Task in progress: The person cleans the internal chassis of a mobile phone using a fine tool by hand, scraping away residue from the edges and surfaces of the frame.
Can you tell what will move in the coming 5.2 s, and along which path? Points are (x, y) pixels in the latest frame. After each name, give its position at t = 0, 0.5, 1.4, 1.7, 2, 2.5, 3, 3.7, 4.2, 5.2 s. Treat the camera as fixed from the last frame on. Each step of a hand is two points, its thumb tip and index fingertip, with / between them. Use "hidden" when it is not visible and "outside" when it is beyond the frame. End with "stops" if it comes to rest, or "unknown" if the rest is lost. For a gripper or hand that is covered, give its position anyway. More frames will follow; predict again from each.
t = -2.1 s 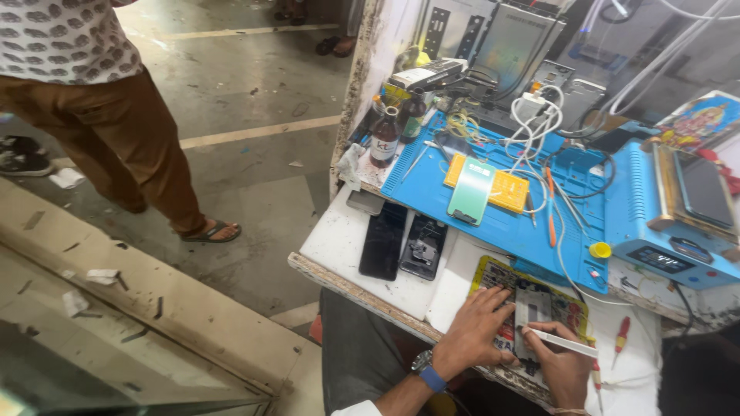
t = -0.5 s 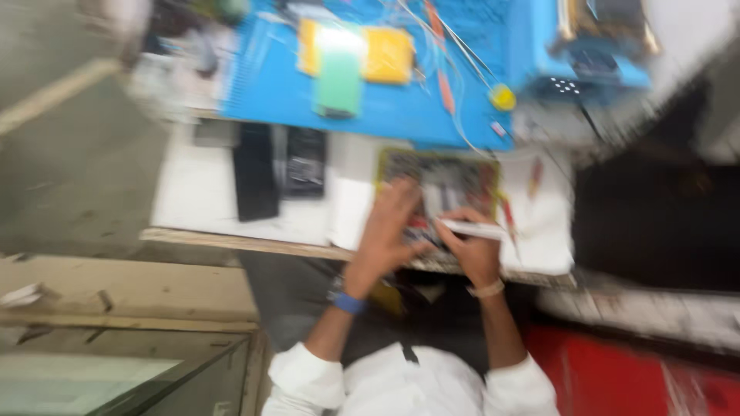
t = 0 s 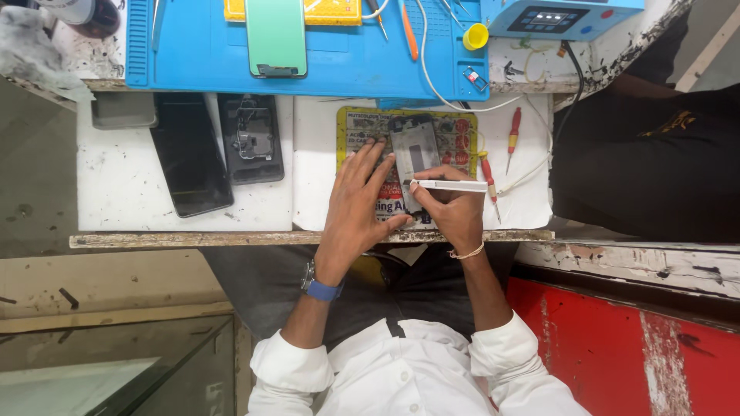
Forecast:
grey phone chassis frame: (417, 159) (411, 159) (418, 160) (419, 163) (418, 163) (419, 164) (419, 164) (415, 166) (415, 167) (396, 175)
white craft knife: (450, 185) (444, 185) (451, 189) (449, 193) (448, 200) (444, 204) (450, 210) (448, 209) (448, 213) (433, 214)
left hand: (409, 221)/(391, 154) (404, 217)/(384, 152) (409, 222)/(398, 164) (408, 224)/(398, 166) (408, 224)/(398, 167) (405, 222)/(402, 167) (393, 201)/(401, 167) (394, 201)/(399, 169) (394, 200)/(398, 169) (378, 211)/(378, 181)
right hand: (411, 184)/(415, 177) (407, 184)/(412, 176) (415, 191)/(419, 181) (413, 193)/(418, 182) (414, 196)/(417, 186) (410, 201)/(411, 191) (416, 208)/(419, 198) (415, 210)/(414, 200) (416, 215)/(414, 205) (398, 220)/(399, 210)

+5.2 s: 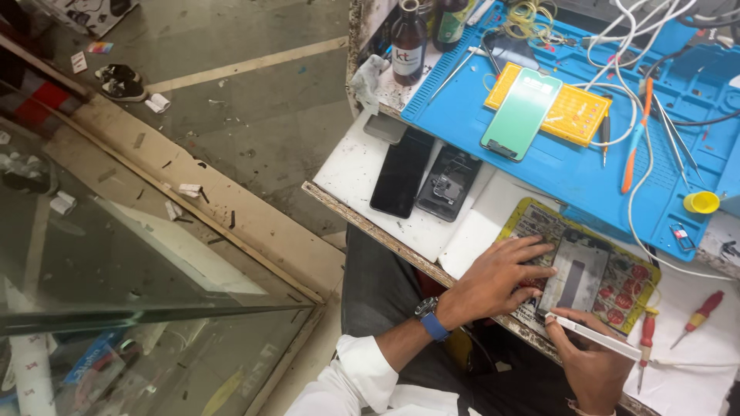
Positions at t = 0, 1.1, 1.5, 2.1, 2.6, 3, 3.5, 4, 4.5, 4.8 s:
grey phone chassis frame: (575, 277) (571, 279) (575, 282) (580, 277) (587, 276) (585, 280) (571, 290) (573, 290) (589, 293) (588, 294)
white craft knife: (593, 335) (595, 333) (636, 344) (634, 340) (650, 349) (651, 352) (644, 353) (645, 353) (602, 318) (586, 293)
left hand: (537, 296)/(554, 272) (540, 299)/(553, 273) (542, 306)/(549, 269) (551, 330)/(562, 268) (563, 323)/(574, 266) (544, 314)/(556, 257) (529, 310)/(558, 262) (534, 308)/(554, 256) (530, 303)/(558, 248) (529, 305)/(556, 247)
right hand: (551, 318)/(557, 310) (551, 317)/(556, 309) (590, 312)/(599, 311) (589, 313)/(597, 305) (613, 313)/(625, 310) (614, 315)/(625, 311) (603, 319)/(612, 314) (603, 318)/(613, 313) (560, 291)/(566, 283) (547, 274)/(554, 268)

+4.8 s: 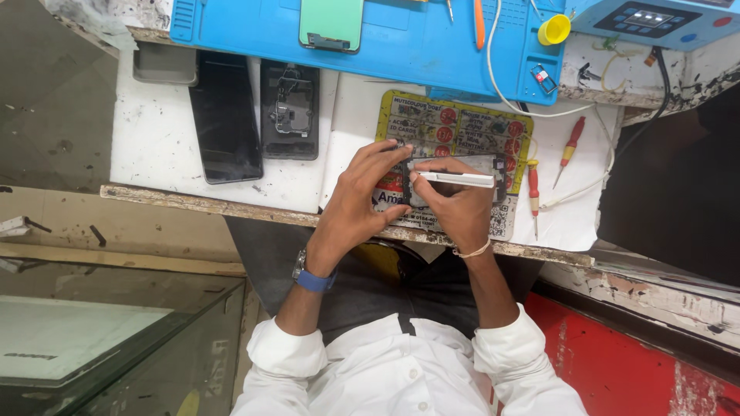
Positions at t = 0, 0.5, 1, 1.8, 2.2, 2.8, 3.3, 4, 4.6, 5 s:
white craft knife: (454, 178) (454, 174) (452, 169) (452, 171) (451, 182) (441, 184) stops
left hand: (409, 216)/(411, 147) (410, 216)/(407, 145) (409, 216)/(406, 140) (406, 213)/(404, 146) (404, 209)/(405, 160) (396, 201)/(394, 163) (396, 203)/(394, 160) stops
right hand: (415, 175)/(419, 166) (413, 174)/(417, 165) (411, 166)/(417, 160) (411, 170)/(417, 164) (412, 182)/(419, 176) (402, 186)/(407, 180) stops

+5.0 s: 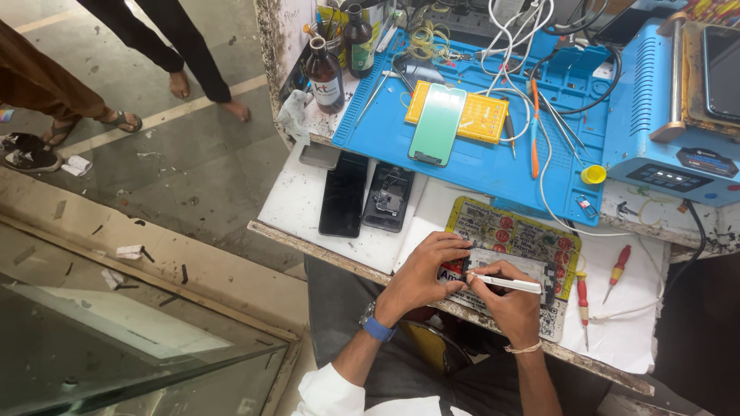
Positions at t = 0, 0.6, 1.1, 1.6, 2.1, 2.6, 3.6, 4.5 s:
white craft knife: (505, 282) (504, 283) (503, 287) (504, 284) (503, 286) (504, 281) (500, 278) (574, 309)
left hand: (463, 289)/(468, 252) (463, 289)/(468, 252) (462, 287)/(467, 254) (461, 288)/(467, 254) (463, 288)/(468, 254) (464, 286)/(468, 252) (455, 283)/(464, 253) (482, 302)/(483, 266)
right hand: (470, 277)/(474, 271) (469, 277)/(472, 273) (467, 282)/(472, 275) (469, 278)/(474, 273) (468, 280)/(473, 275) (471, 276)/(474, 272) (466, 273)/(472, 271) (546, 285)/(551, 274)

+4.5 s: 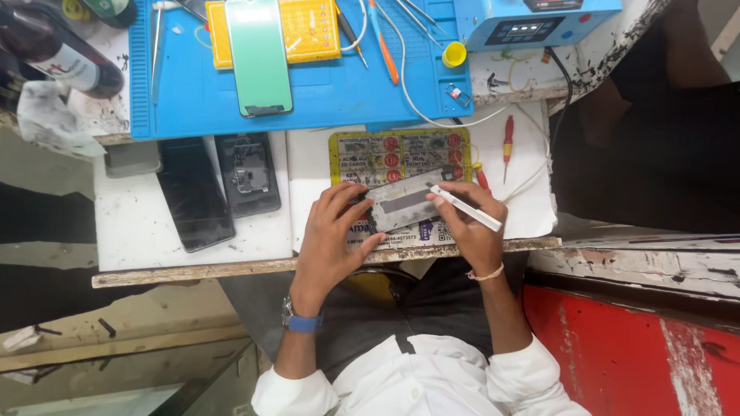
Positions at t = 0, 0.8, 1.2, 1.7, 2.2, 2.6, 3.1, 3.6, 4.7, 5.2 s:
grey phone chassis frame: (409, 200) (408, 200) (409, 198) (403, 198) (394, 203) stops
white craft knife: (466, 208) (420, 209) (450, 202) (453, 198) (444, 199) (451, 198) (461, 194) (462, 198) (478, 231) (476, 229)
left hand: (383, 239)/(369, 202) (383, 233)/(371, 201) (383, 233)/(370, 201) (378, 233)/(366, 202) (366, 239)/(354, 207) (365, 242)/(352, 209) (365, 242)/(352, 209) (364, 241)/(351, 210) (403, 232)/(414, 201) (404, 232)/(416, 199)
right hand: (435, 195)/(436, 181) (399, 199)/(399, 186) (424, 190)/(426, 178) (430, 185)/(435, 174) (420, 187)/(426, 178) (427, 184)/(433, 178) (439, 181)/(445, 175) (439, 184)/(447, 176) (450, 211)/(457, 202) (449, 208)/(454, 201)

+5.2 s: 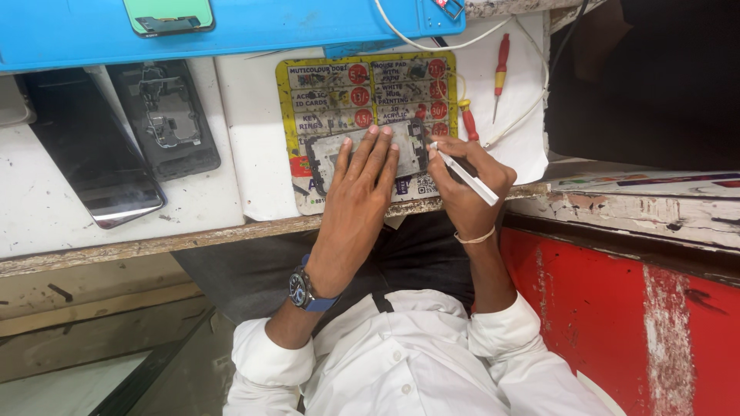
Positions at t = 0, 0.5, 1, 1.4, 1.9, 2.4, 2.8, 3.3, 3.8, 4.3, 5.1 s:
grey phone chassis frame: (368, 154) (367, 155) (365, 155) (364, 154) (364, 154) (366, 153) (365, 154) (364, 152) (368, 153) (342, 137) (369, 126)
white craft knife: (466, 176) (461, 153) (448, 147) (446, 146) (450, 146) (457, 143) (459, 146) (459, 145) (492, 173) (470, 157) (423, 190)
left hand: (381, 184)/(394, 143) (378, 183)/(393, 142) (377, 183)/(391, 144) (377, 184)/(392, 142) (370, 185)/(393, 141) (371, 183)/(394, 141) (368, 185)/(393, 141) (369, 184)/(392, 142) (376, 179)/(390, 146) (339, 177)/(310, 149) (376, 203)/(349, 135)
right hand: (434, 152)/(440, 143) (428, 129)/(434, 122) (409, 128)/(416, 122) (409, 127)/(416, 121) (413, 127)/(421, 123) (422, 123)/(430, 120) (422, 122)/(433, 122) (423, 123)/(432, 122) (445, 164)/(455, 155) (438, 151)/(446, 136) (385, 185)/(392, 175)

